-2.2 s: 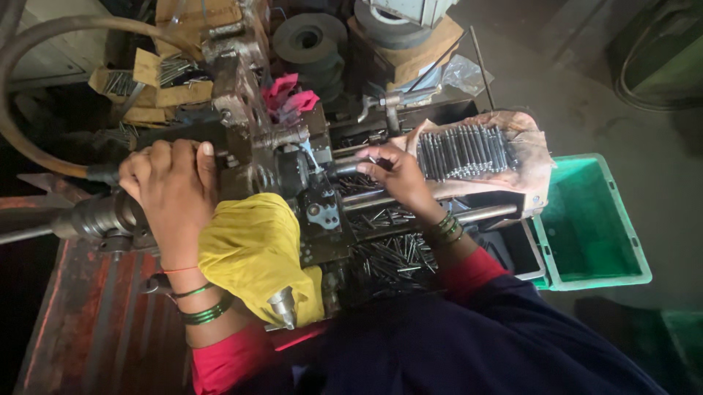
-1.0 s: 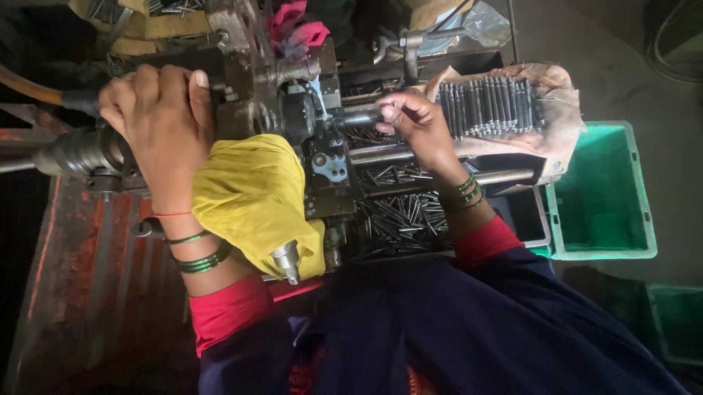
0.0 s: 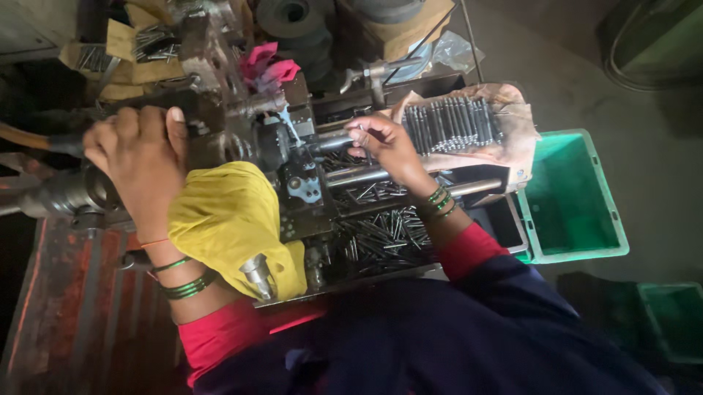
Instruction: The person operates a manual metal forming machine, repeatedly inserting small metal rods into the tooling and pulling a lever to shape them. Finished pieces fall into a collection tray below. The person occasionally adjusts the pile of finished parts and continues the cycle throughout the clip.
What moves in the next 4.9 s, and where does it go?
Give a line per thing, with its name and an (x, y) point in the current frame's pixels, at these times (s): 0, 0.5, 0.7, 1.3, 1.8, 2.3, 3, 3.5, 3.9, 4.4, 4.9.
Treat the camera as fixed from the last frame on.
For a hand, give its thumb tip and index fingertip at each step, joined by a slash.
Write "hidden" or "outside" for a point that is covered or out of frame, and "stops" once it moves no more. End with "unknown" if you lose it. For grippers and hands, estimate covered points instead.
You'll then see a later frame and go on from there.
small steel rod: (362, 136) (357, 137) (356, 136) (353, 136) (353, 135) (352, 137) (350, 138) (348, 138) (323, 139) (308, 135) hidden
right hand: (350, 130)/(343, 121) (344, 132)/(337, 123) (344, 132)/(337, 127) (343, 134)/(337, 131) (345, 135)/(339, 132) (344, 136)/(339, 133) (341, 135)/(337, 134) (334, 135)/(338, 142) (307, 142)/(311, 139) (294, 140)/(304, 136) (286, 148)/(293, 141)

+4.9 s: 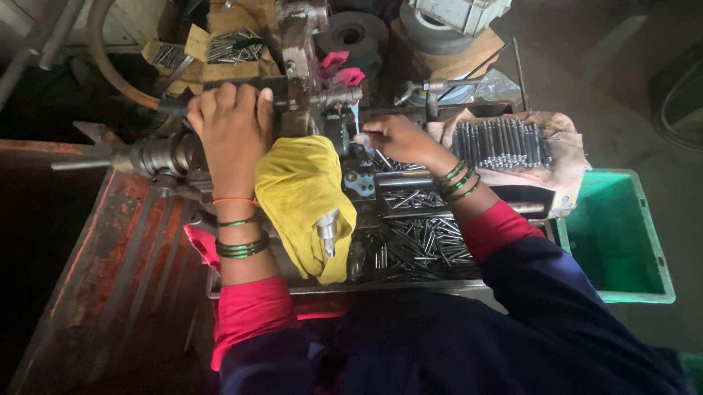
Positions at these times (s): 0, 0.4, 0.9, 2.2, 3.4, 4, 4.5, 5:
small steel rod: hidden hidden hidden (414, 131) (357, 142) stops
right hand: (350, 139)/(355, 135) (346, 141)/(342, 135) (349, 142)/(349, 139) (403, 125)/(400, 122) (381, 143)/(363, 127) (390, 159)/(367, 138) stops

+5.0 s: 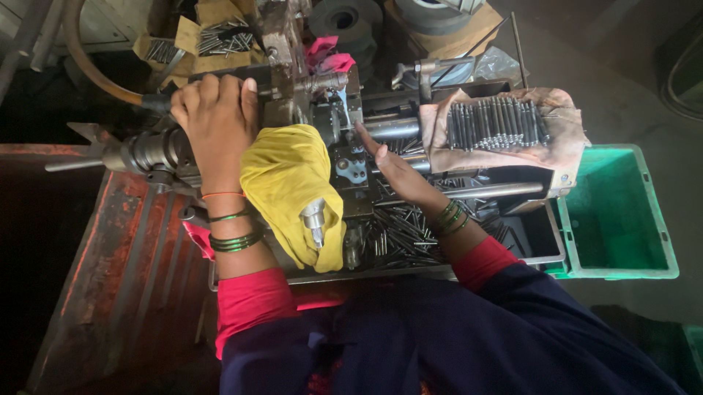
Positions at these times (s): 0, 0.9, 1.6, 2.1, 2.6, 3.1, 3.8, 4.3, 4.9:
right hand: (380, 147)/(357, 123) (380, 147)/(356, 124) (373, 152)/(365, 128) (494, 102)/(500, 89) (488, 105)/(493, 91) (489, 105)/(495, 90) (383, 129)/(383, 124) stops

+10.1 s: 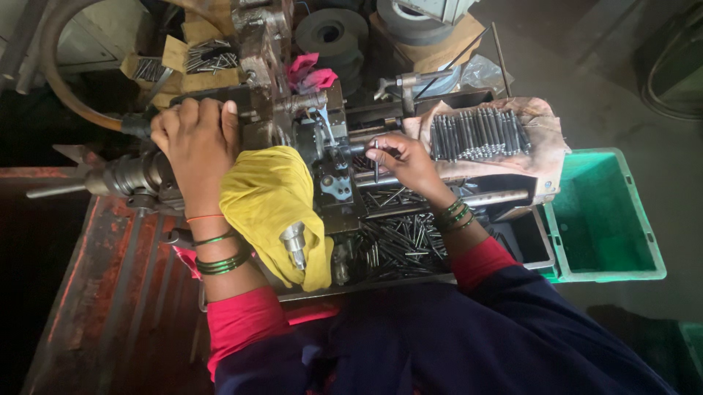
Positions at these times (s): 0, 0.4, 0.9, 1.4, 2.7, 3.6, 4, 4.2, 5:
small steel rod: (377, 160) (371, 132) (340, 133) hidden (360, 136) (352, 139) (342, 144) (337, 143) (335, 144)
left hand: (228, 107)/(217, 123) (233, 101)/(221, 113) stops
right hand: (364, 151)/(361, 144) (353, 130)/(353, 130) (325, 141)/(332, 140) (326, 143)/(327, 139) (346, 140)/(352, 143) (367, 119)/(357, 118) (358, 130)/(350, 134) (363, 136)/(344, 119) (371, 156)/(345, 138)

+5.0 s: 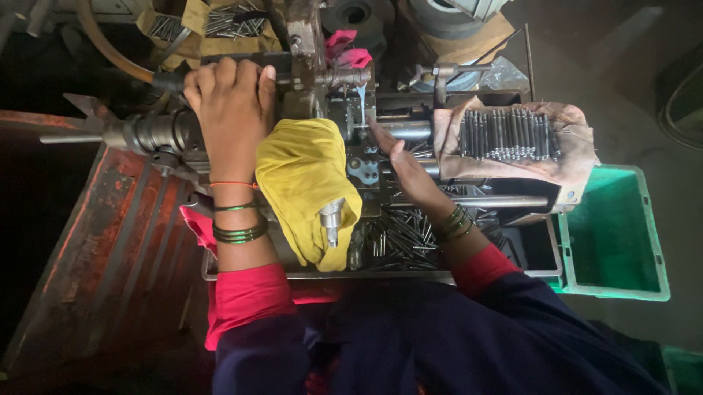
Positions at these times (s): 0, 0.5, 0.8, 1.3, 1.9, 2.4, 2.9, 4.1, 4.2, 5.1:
small steel rod: hidden hidden hidden hidden hidden hidden (537, 108) (416, 141) stops
left hand: (269, 72)/(255, 80) (268, 72)/(255, 85) (268, 74)/(255, 85) (267, 73)/(253, 85) (263, 72)/(247, 84) (263, 73)/(250, 80) (263, 73)/(248, 85) (257, 79)/(245, 88) stops
right hand: (397, 142)/(371, 122) (397, 143)/(371, 123) (395, 144)/(370, 122) (397, 146)/(372, 126) (514, 104)/(526, 95) (512, 101)/(527, 101) (529, 106)/(543, 101) (413, 131)/(408, 127) stops

